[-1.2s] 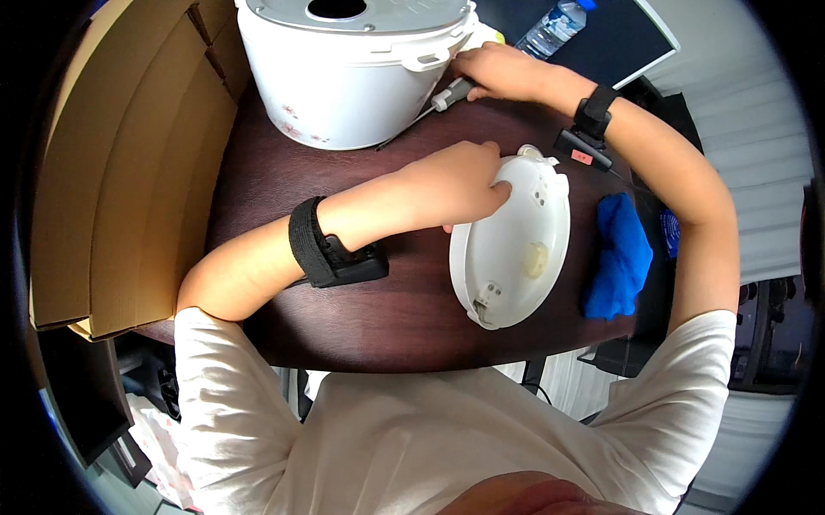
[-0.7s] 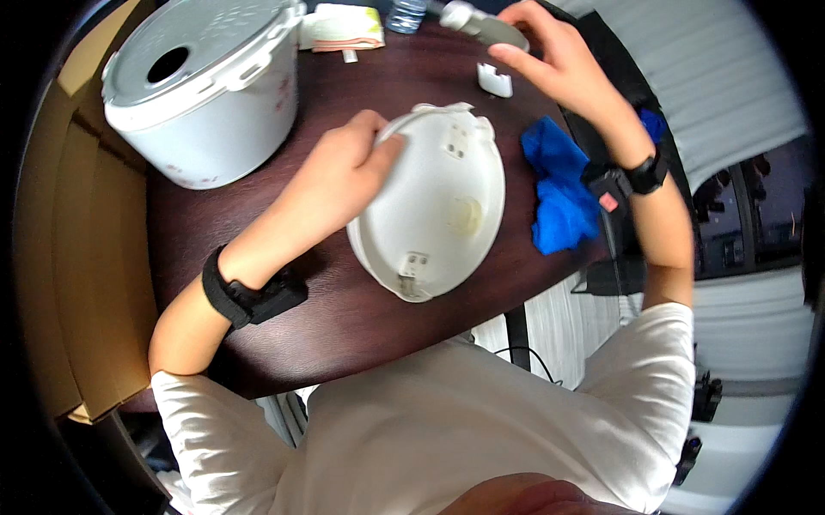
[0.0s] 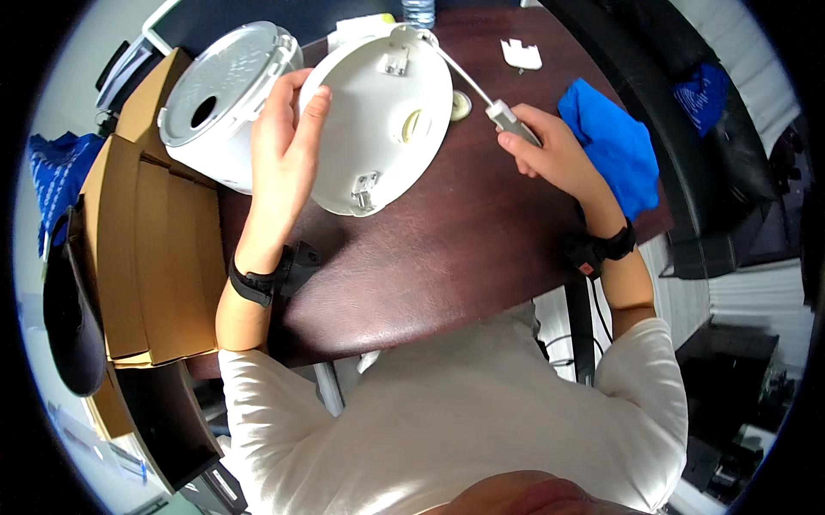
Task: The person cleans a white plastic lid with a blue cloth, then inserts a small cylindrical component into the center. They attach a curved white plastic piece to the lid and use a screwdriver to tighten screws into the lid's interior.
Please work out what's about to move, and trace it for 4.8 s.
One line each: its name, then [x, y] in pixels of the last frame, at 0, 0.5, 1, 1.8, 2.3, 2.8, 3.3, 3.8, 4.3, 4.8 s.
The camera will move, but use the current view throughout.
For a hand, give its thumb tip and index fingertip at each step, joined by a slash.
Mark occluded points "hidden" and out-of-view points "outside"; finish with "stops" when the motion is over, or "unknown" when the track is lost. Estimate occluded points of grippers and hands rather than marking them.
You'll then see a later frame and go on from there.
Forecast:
white plastic lid: [376, 120] [368, 107] [390, 98] [392, 91] [392, 91] [393, 91] [402, 91] [402, 100] [400, 90] [399, 89]
left hand: [322, 88]/[319, 77] [332, 90]/[320, 69] [364, 67]/[363, 43] [375, 45]/[386, 27] [375, 43]/[381, 23] [370, 37]/[361, 28] [367, 54]/[393, 20] [353, 52]/[386, 17] [358, 56]/[394, 16] [375, 48]/[393, 13]
right hand: [496, 137]/[499, 136] [494, 141]/[502, 118] [493, 144]/[500, 119] [506, 138]/[515, 116] [509, 137]/[517, 117] [512, 136]/[520, 118] [511, 133]/[520, 118] [505, 129]/[509, 120] [509, 116]/[490, 136] [502, 129]/[511, 110]

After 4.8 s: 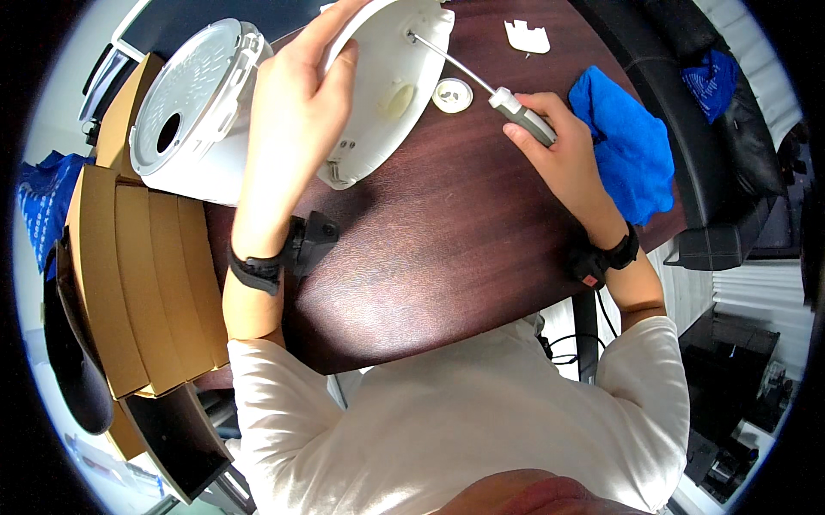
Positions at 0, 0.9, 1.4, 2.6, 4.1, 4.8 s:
screwdriver with gray and white handle: [499, 98] [504, 97] [515, 80] [515, 77] [524, 73] [525, 58]
left hand: [353, 40]/outside [325, 37]/outside [321, 37]/outside [324, 37]/outside [325, 38]/outside [336, 40]/outside
right hand: [508, 126]/[518, 104] [512, 123]/[518, 100] [527, 109]/[530, 79] [528, 104]/[531, 76] [548, 97]/[537, 69] [542, 82]/[539, 54]

